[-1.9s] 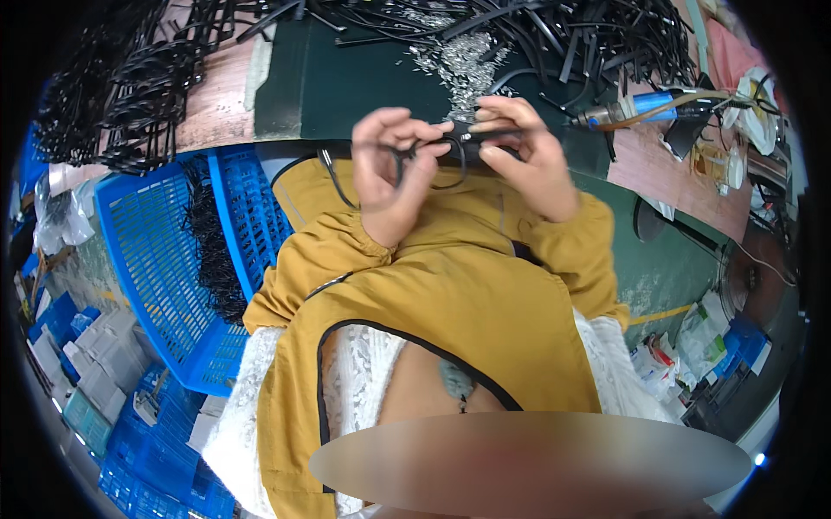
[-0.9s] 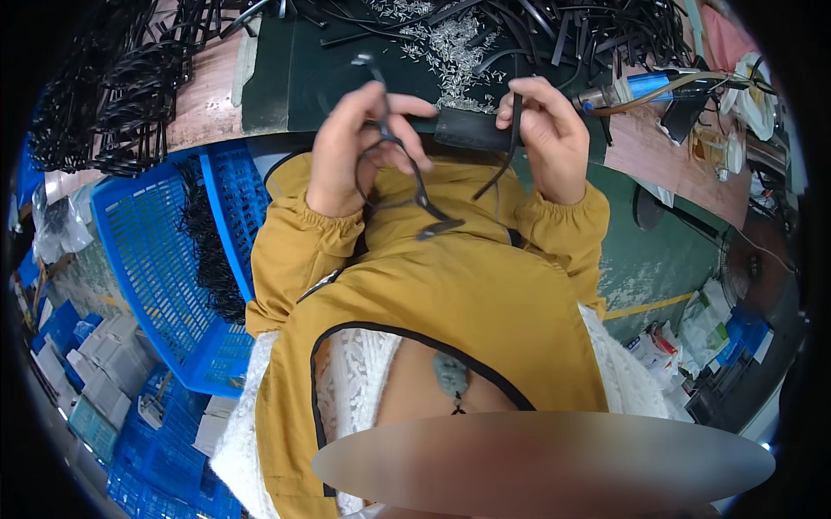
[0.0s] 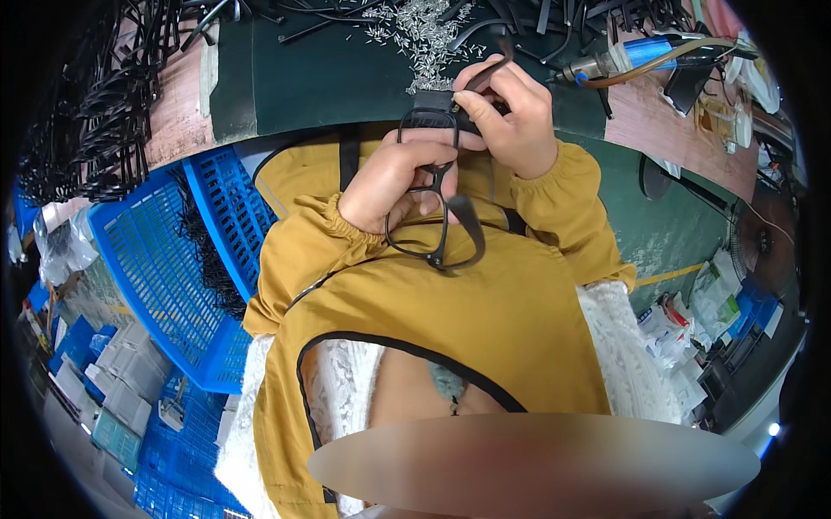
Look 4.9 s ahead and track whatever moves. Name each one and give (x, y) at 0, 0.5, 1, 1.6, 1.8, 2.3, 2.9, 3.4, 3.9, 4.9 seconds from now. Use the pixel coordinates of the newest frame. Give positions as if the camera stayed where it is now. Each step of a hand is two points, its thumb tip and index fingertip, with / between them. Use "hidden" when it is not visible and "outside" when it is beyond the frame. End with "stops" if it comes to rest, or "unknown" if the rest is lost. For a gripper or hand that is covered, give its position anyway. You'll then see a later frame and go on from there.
blue and black electric screwdriver: (648, 54) (644, 52) (602, 28) (607, 89) (597, 89) (585, 73) (605, 34) (587, 41) (560, 37) (637, 42)
black eyeglass frame front: (432, 186) (442, 156) (442, 182) (447, 194) (448, 197) (446, 198) (404, 118) (443, 193) (421, 193) hidden
black eyeglass temple arm: (473, 234) (428, 295) (355, 221) (412, 190) (413, 192) (414, 197) (535, 150) (498, 291) (481, 293) hidden
black eyeglass temple arm: (487, 70) (445, 53) (399, 40) (389, 74) (390, 76) (396, 68) (459, 111) (518, 161) (515, 164) hidden
left hand: (445, 146)/(477, 147) (456, 94)/(466, 67) (451, 133)/(474, 131) (460, 143)/(471, 144) (463, 144)/(473, 144) (462, 142)/(477, 147) (443, 109)/(435, 71) (440, 171)/(466, 142) (431, 164)/(451, 145) unknown
right hand: (460, 96)/(462, 84) (661, 43)/(646, 18) (638, 9)/outside (592, 86)/(564, 45) (597, 90)/(575, 49) (607, 64)/(574, 57) outside (636, 19)/outside outside/(531, 5) (698, 94)/(700, 86)

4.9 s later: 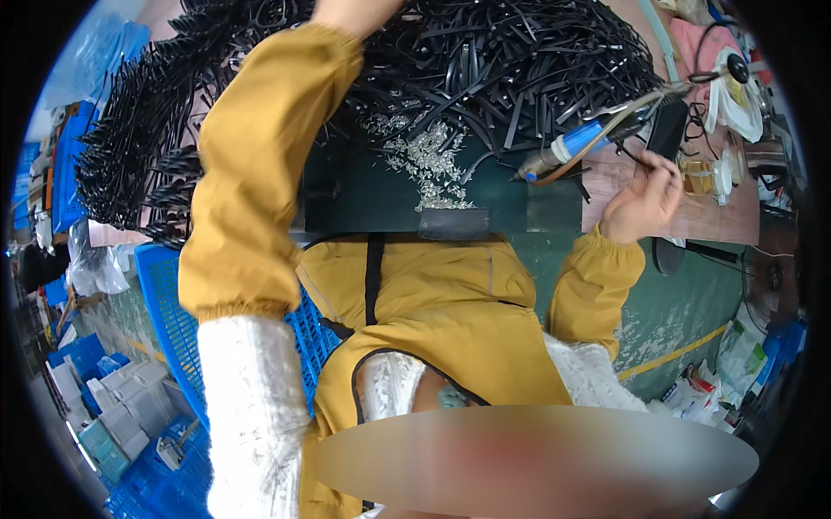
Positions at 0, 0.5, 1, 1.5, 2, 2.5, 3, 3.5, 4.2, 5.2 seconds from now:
black eyeglass frame front: hidden hidden hidden (387, 200) (403, 262) (414, 270) (372, 235) (375, 239) (425, 277) (394, 252)
black eyeglass temple arm: (639, 158) (557, 216) (525, 225) (533, 209) (497, 188) (492, 200) (429, 261) (388, 230) (439, 276) (402, 247)
black eyeglass temple arm: hidden hidden hidden hidden hidden hidden hidden (447, 140) (493, 182) (320, 161)
left hand: outside outside outside (384, 172)/(381, 140) (429, 267)/(397, 232) (447, 268)/(419, 247) (382, 219)/(393, 196) (363, 206)/(411, 210) (437, 250)/(467, 247) (397, 210)/(424, 201)
right hand: (661, 166)/(661, 158) (537, 200)/(524, 191) (506, 206)/(490, 188) (491, 205)/(485, 191) (456, 199)/(461, 188) (456, 205)/(455, 200) (352, 75)/(372, 72) (430, 156)/(435, 156) (454, 199)/(454, 191) (608, 114)/(585, 88)

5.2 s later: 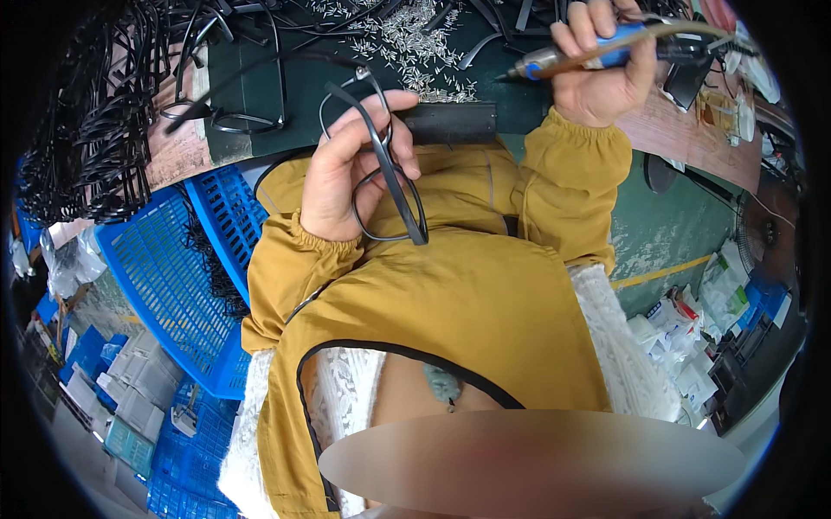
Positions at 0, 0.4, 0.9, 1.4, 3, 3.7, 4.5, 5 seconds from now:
blue and black electric screwdriver: (617, 47) (609, 52) (598, 108) (609, 65) (566, 51) (624, 82) (651, 68) (651, 68)
black eyeglass frame front: (374, 166) (443, 209) (447, 207) (430, 205) (434, 207) (375, 203) hidden hidden
black eyeglass temple arm: (384, 158) (429, 206) (430, 207) (422, 208) (487, 303) (479, 212) hidden hidden
black eyeglass temple arm: (260, 62) (377, 80) (381, 90) (351, 75) (512, 184) hidden hidden hidden
left hand: (373, 110)/(409, 97) (450, 155)/(461, 153) (459, 159)/(473, 153) (420, 148)/(461, 149) (439, 193)/(456, 164) (379, 161)/(389, 149) (271, 88)/(262, 68) unknown
right hand: (659, 17)/outside (649, 15)/outside (584, 92)/(589, 70) (633, 36)/(606, 23) outside (612, 64)/(590, 50) (584, 46)/(597, 30) (621, 50)/(622, 34)

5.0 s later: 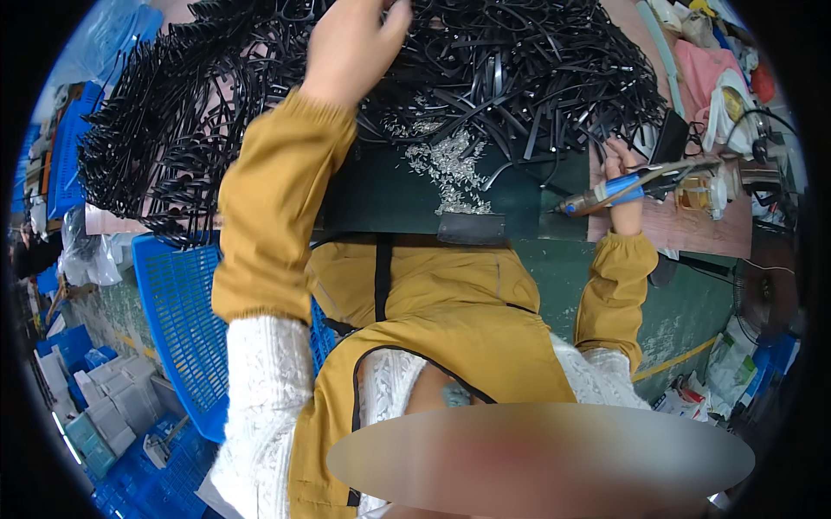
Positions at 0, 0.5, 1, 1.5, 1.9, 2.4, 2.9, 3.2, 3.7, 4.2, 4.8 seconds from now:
blue and black electric screwdriver: (623, 189) (623, 189) (623, 189) (623, 189) (623, 189) (623, 189) (623, 189) (623, 189) (623, 189) (611, 169) (586, 175)
black eyeglass frame front: hidden hidden (415, 243) (436, 275) (383, 226) (388, 226) (451, 279) (449, 278) (449, 283) (442, 246) (462, 294)
black eyeglass temple arm: hidden (659, 236) (529, 210) (516, 216) (483, 257) (467, 277) (447, 330) (466, 297) (465, 285) (457, 251) (449, 292)
black eyeglass temple arm: hidden hidden hidden hidden hidden (460, 153) (523, 200) (520, 196) (498, 196) (466, 194) (431, 193)
left hand: outside outside (429, 243)/(406, 204) (465, 287)/(440, 246) (393, 214)/(399, 194) (370, 194)/(410, 202) (461, 244)/(486, 269) (461, 252)/(485, 253) (463, 251)/(485, 252) (459, 209)/(470, 193) (470, 254)/(477, 253)
right hand: (609, 159)/(611, 144) (668, 228)/(655, 213) (490, 212)/(487, 203) (480, 218)/(484, 210) (451, 168)/(445, 144) (453, 116)/(442, 101) (496, 207)/(496, 203) (484, 212)/(484, 209) (475, 219)/(474, 210) (641, 142)/(626, 122) (615, 155)/(583, 132)

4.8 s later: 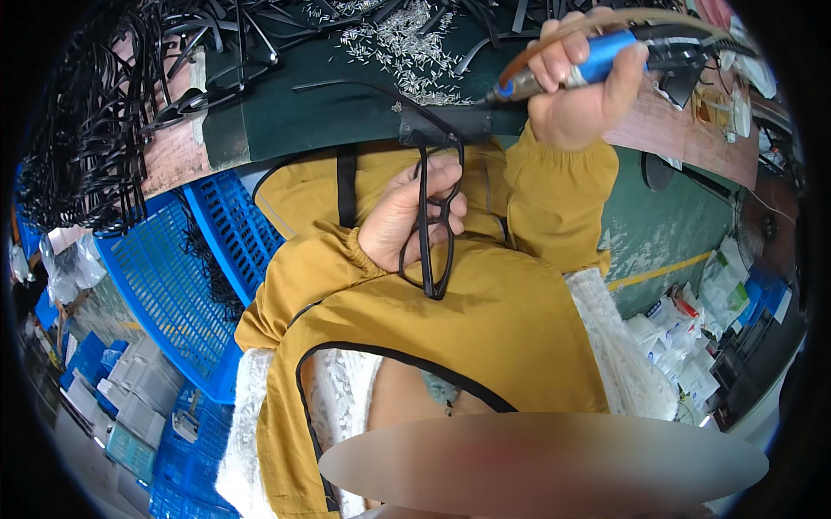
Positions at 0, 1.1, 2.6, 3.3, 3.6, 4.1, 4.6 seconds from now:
blue and black electric screwdriver: (605, 57) (569, 26) (531, 42) (629, 51) stops
black eyeglass frame front: (440, 214) (400, 182) (409, 204) hidden hidden hidden hidden
black eyeglass temple arm: (423, 214) (402, 184) (470, 297) hidden hidden hidden hidden
black eyeglass temple arm: (383, 88) (329, 57) (498, 177) hidden hidden hidden hidden
black eyeglass temple arm: hidden hidden hidden hidden hidden (605, 135) (525, 122)
left hand: (446, 162)/(455, 159) (368, 141)/(427, 114) (415, 180)/(437, 158) (155, 140)/(106, 145) (219, 60)/(215, 69) unknown
right hand: (645, 38)/(598, 1) outside (581, 19)/(517, 3) (587, 67)/(593, 41) (575, 81)/(577, 68) (604, 144)/(607, 118) (509, 130)/(501, 105)

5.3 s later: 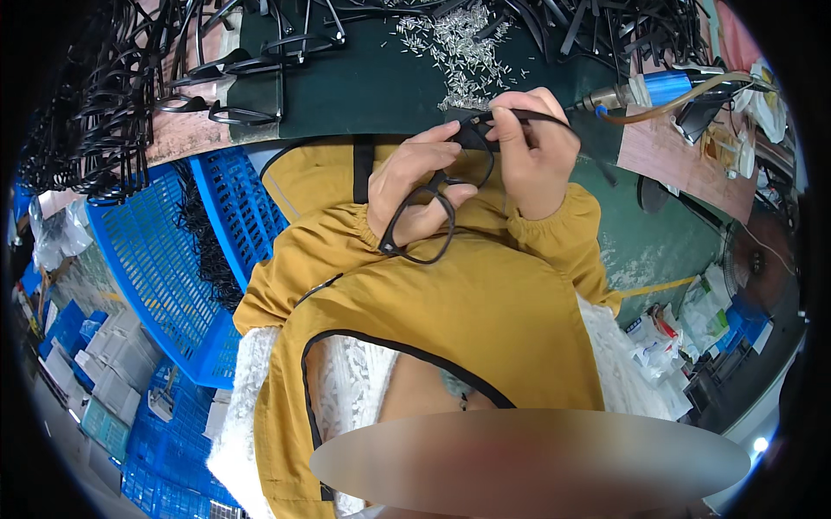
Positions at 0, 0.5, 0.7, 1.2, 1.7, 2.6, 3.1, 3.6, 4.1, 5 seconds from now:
blue and black electric screwdriver: (666, 87) (666, 87) (666, 87) (666, 87) (666, 87) (648, 76) (644, 112) (617, 133) (638, 84) (616, 89)
black eyeglass frame front: (436, 189) (361, 133) (367, 134) (450, 194) (451, 195) (406, 157) (471, 209) (460, 210) (443, 173) (463, 209)
black eyeglass temple arm: (545, 118) (448, 166) (467, 180) (479, 204) (468, 195) (416, 159) (457, 211) (442, 211) (450, 180) (512, 303)
black eyeglass temple arm: hidden hidden hidden (550, 107) (519, 92) (292, 37) (423, 77) (413, 93) (424, 56) (539, 196)
left hand: (472, 192)/(447, 154) (377, 112)/(387, 82) (354, 100)/(398, 91) (467, 152)/(499, 173) (468, 163)/(497, 166) (413, 109)/(445, 88) (490, 159)/(494, 164) (480, 155)/(494, 163) (425, 139)/(477, 116) (465, 189)/(498, 160)
right hand: (498, 107)/(496, 101) outside outside (501, 115)/(506, 104) (487, 107)/(491, 98) (693, 60)/(667, 31) (688, 124)/(644, 67) (650, 148)/(604, 102) (686, 63)/(654, 37) (673, 72)/(615, 43)

